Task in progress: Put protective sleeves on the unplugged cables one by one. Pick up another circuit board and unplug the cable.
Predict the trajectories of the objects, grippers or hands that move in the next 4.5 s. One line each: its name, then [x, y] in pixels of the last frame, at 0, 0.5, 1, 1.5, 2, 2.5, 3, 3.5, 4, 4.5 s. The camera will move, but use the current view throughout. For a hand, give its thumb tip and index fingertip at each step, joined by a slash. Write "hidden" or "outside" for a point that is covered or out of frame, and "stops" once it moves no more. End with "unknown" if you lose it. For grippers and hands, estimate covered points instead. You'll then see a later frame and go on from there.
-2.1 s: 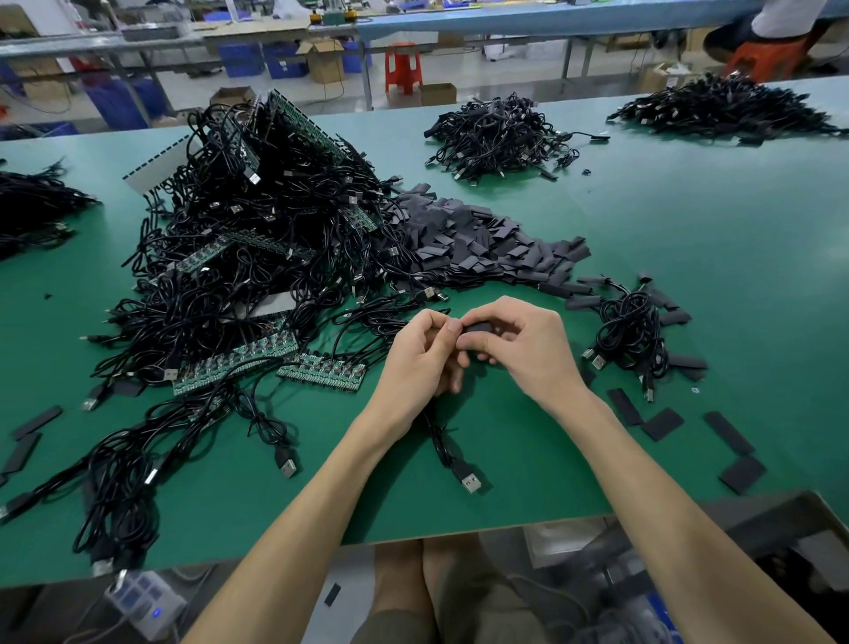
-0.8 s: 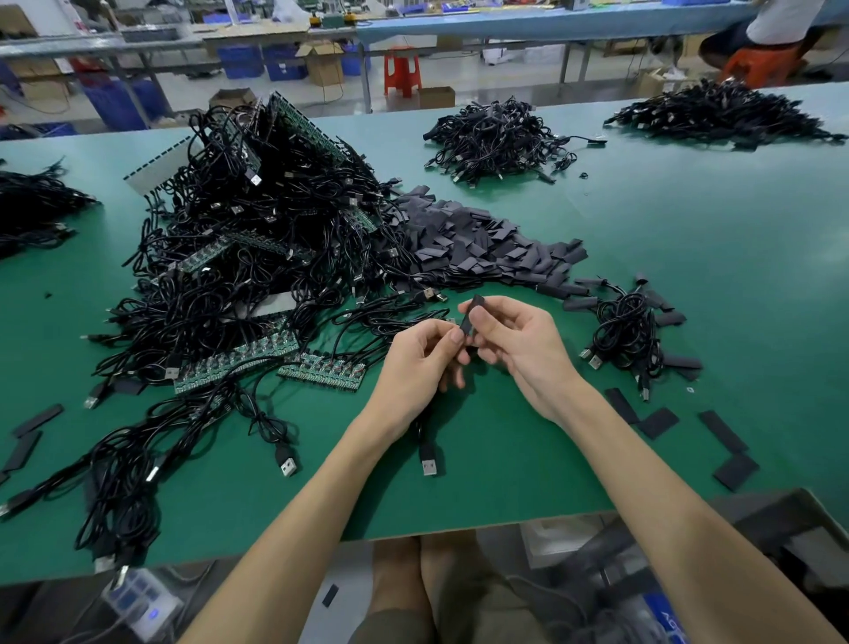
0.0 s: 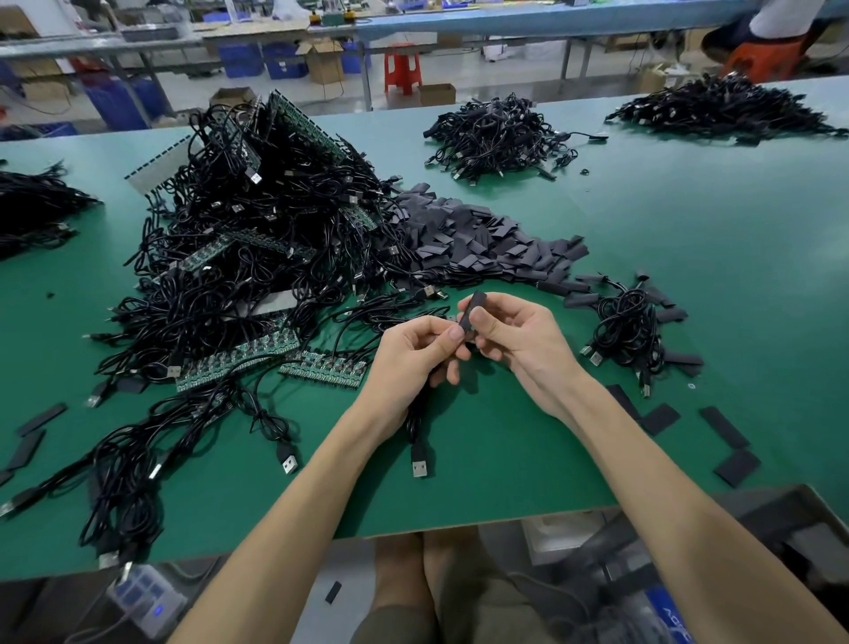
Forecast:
black USB cable: [417, 414] [404, 413] [403, 416] [406, 416] [404, 415] [405, 416] [458, 337] [468, 342] [604, 292] hidden
dark gray protective sleeve: [472, 311] [473, 313] [467, 315] [467, 315] [467, 313] [463, 308] [510, 284] [509, 248] hidden hidden
left hand: [458, 330]/[464, 348] [464, 336]/[465, 349] [459, 336]/[461, 355] [458, 335]/[463, 349] [457, 334]/[462, 351] [459, 332]/[462, 349] [480, 354]/[483, 340] [480, 322]/[499, 347] [580, 265]/[583, 272] [343, 328]/[333, 322]
right hand: [473, 312]/[462, 307] [472, 318]/[459, 306] [466, 324]/[452, 316] [463, 325]/[453, 316] [463, 326]/[452, 316] [462, 319]/[450, 314] [513, 280]/[498, 281] [519, 273]/[494, 280] [516, 311]/[497, 296] [481, 309]/[475, 297]

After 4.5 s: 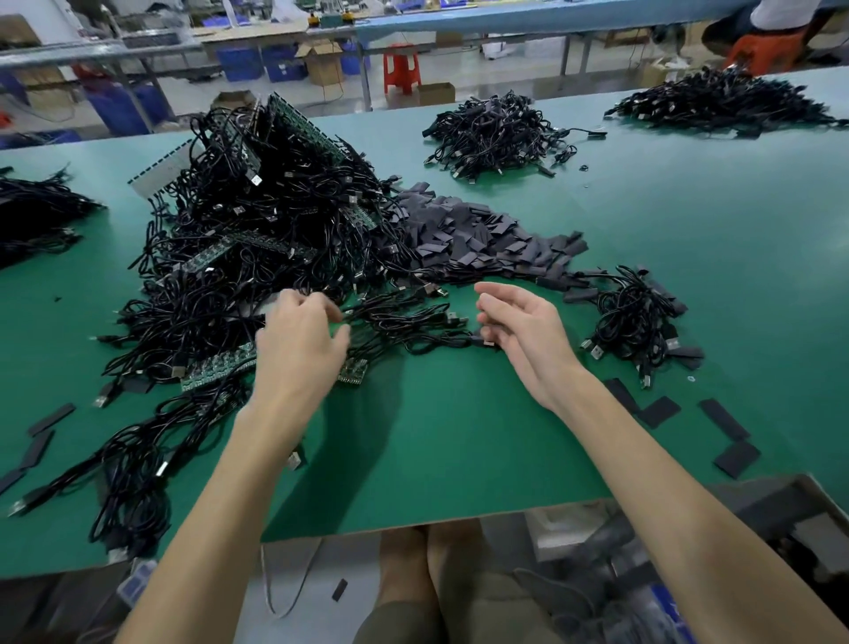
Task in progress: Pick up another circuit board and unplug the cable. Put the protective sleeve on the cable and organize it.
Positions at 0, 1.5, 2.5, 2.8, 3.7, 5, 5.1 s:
short green circuit board strip with cables: [345, 370] [423, 337] [325, 361] stops
black USB cable: hidden [460, 298] [458, 316] [456, 323] [412, 443] [400, 442] [400, 442]
left hand: [345, 325]/[334, 320] [431, 337]/[426, 336] [468, 323]/[456, 288] [471, 307]/[479, 323] [454, 331]/[460, 361] [426, 335]/[436, 338] [427, 335]/[437, 338]
right hand: [481, 304]/[474, 293] [442, 342]/[450, 342] [487, 287]/[481, 283] [474, 300]/[467, 291] [518, 287]/[519, 271] [462, 333]/[455, 325] [462, 333]/[454, 325]

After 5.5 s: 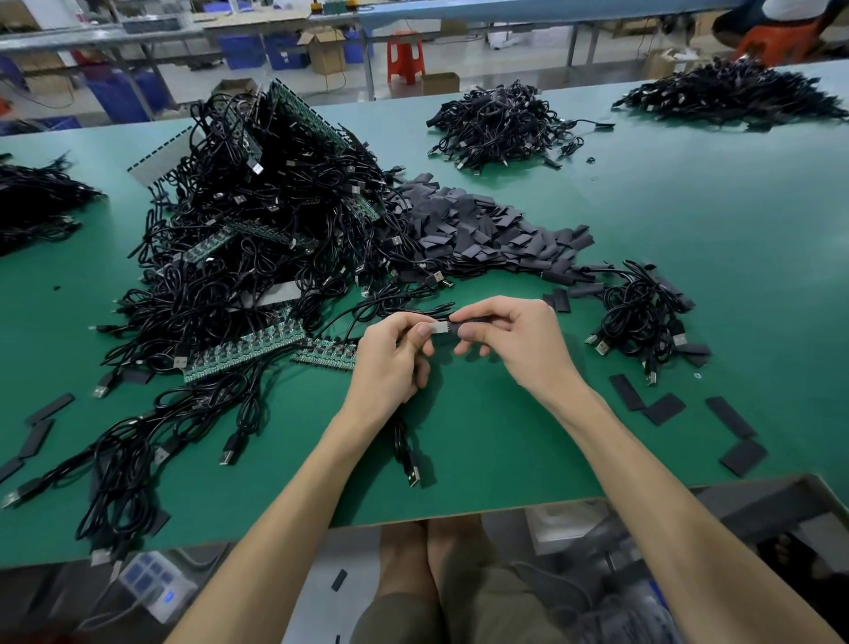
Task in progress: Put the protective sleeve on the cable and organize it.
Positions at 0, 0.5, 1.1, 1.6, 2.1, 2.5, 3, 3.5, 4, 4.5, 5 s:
left hand: [420, 327]/[433, 332] [420, 327]/[435, 332] [425, 326]/[440, 336] [437, 330]/[440, 330] [442, 334]/[446, 358] [431, 319]/[439, 353] [442, 337]/[438, 335] [440, 326]/[441, 324] stops
right hand: [461, 332]/[454, 319] [464, 329]/[456, 316] [457, 334]/[451, 320] [452, 340]/[452, 324] [454, 319]/[453, 319] [457, 323]/[455, 315] [461, 315]/[460, 310] stops

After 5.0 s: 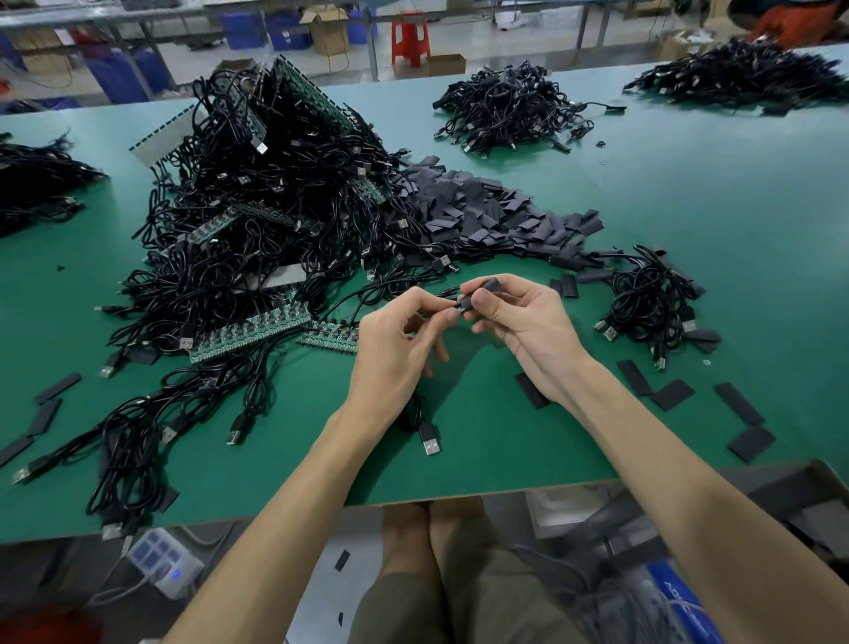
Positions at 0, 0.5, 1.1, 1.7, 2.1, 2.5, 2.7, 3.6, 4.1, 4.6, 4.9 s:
short green circuit board strip with cables: [330, 337] [330, 337] [330, 337] [330, 337] [330, 337] [330, 337] [330, 337] [330, 337] [385, 353] [430, 331] [425, 326]
black USB cable: [411, 410] [411, 408] [410, 408] [409, 408] [411, 407] [490, 365] [487, 364] hidden hidden hidden hidden
dark gray protective sleeve: [482, 291] [475, 297] [473, 300] [474, 298] [473, 295] [515, 263] [501, 252] hidden hidden hidden hidden
left hand: [452, 309]/[453, 312] [447, 307]/[448, 308] [448, 314]/[445, 317] [451, 319]/[437, 314] [454, 316]/[440, 311] [470, 331]/[470, 329] [467, 326]/[469, 336] [405, 295]/[412, 286] [405, 372]/[382, 301] [405, 321]/[411, 324] [388, 318]/[407, 324]
right hand: [475, 296]/[465, 291] [465, 303]/[451, 298] [462, 307]/[449, 300] [462, 305]/[450, 300] [471, 292]/[451, 295] [514, 260]/[493, 259] [497, 270]/[473, 267] [475, 292]/[458, 287] [464, 302]/[452, 293] [458, 310]/[444, 297] [444, 326]/[449, 315]

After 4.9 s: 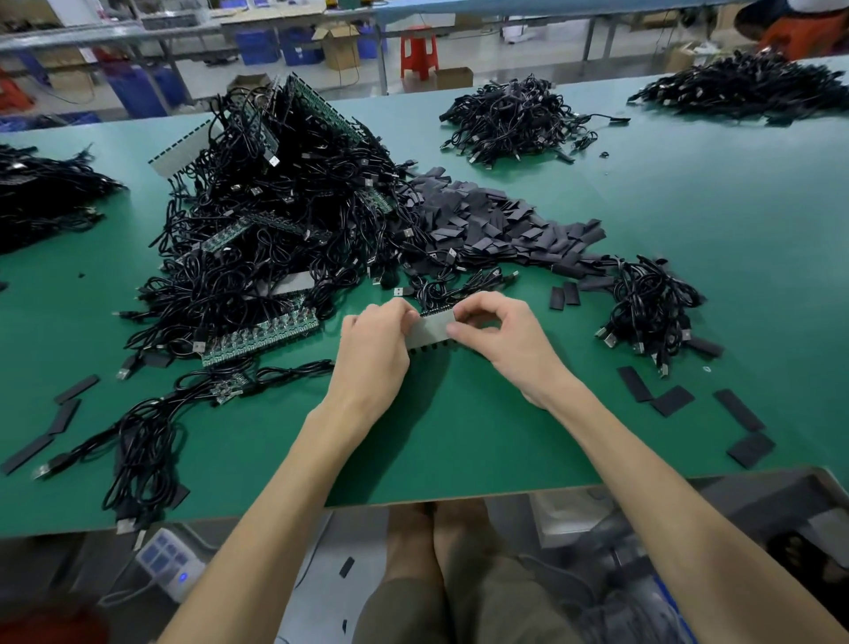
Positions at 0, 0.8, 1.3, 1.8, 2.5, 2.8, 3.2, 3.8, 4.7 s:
short green circuit board strip with cables: [427, 331] [426, 331] [427, 328] [421, 324] [336, 326] [342, 334] stops
black USB cable: hidden hidden hidden [472, 287] [486, 311] [511, 324] [477, 362] [465, 378] [444, 385]
left hand: [392, 323]/[411, 329] [440, 322]/[429, 330] [442, 318]/[432, 328] [431, 314]/[419, 330] [373, 325]/[367, 308] [506, 333]/[505, 306] [480, 293]/[494, 330] [530, 388]/[506, 362] [512, 342]/[491, 353]
right hand: [447, 331]/[452, 321] [452, 334]/[462, 333] [456, 329]/[466, 329] [458, 323]/[465, 324] [541, 260]/[533, 255] [535, 258]/[520, 257] [487, 281]/[487, 280] [530, 264]/[491, 277] [538, 265]/[506, 273]

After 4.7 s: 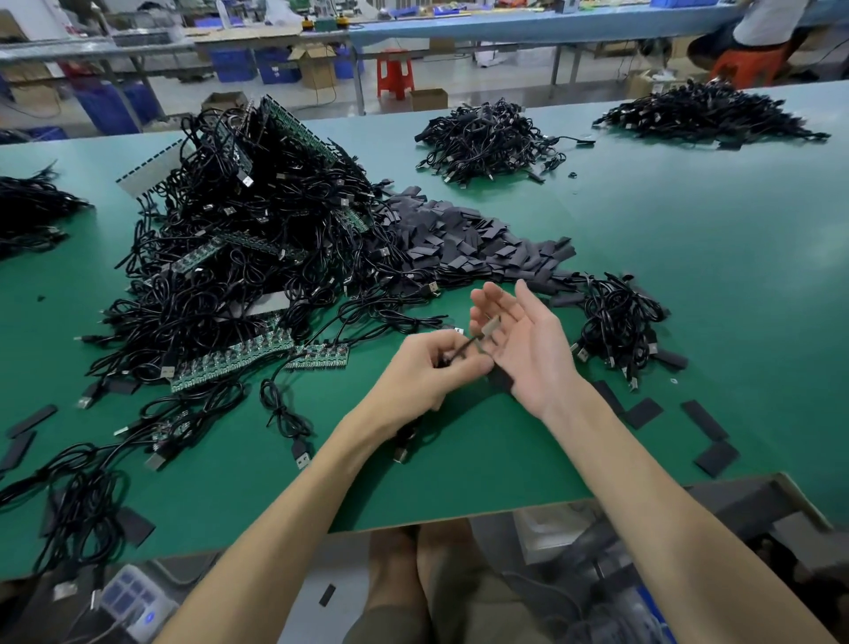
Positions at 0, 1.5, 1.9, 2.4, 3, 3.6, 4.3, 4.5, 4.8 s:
black USB cable: [422, 405] [403, 409] [404, 419] [414, 427] [413, 428] [413, 431] stops
dark gray protective sleeve: [501, 380] hidden [478, 302] [475, 310] [483, 306] [474, 311] stops
left hand: [488, 360]/[468, 371] [438, 306]/[455, 351] [418, 312]/[440, 330] [420, 337]/[436, 347] [422, 337]/[439, 348] [434, 330]/[433, 354] [441, 331]/[438, 353] [443, 330]/[439, 354] [441, 330]/[432, 352]
right hand: [511, 284]/[480, 292] [468, 298]/[448, 311] [490, 293]/[472, 299] [485, 296]/[474, 305] [486, 300]/[480, 308] [471, 306]/[470, 316] [464, 315]/[462, 320] [464, 314]/[461, 320] [454, 324]/[457, 315]

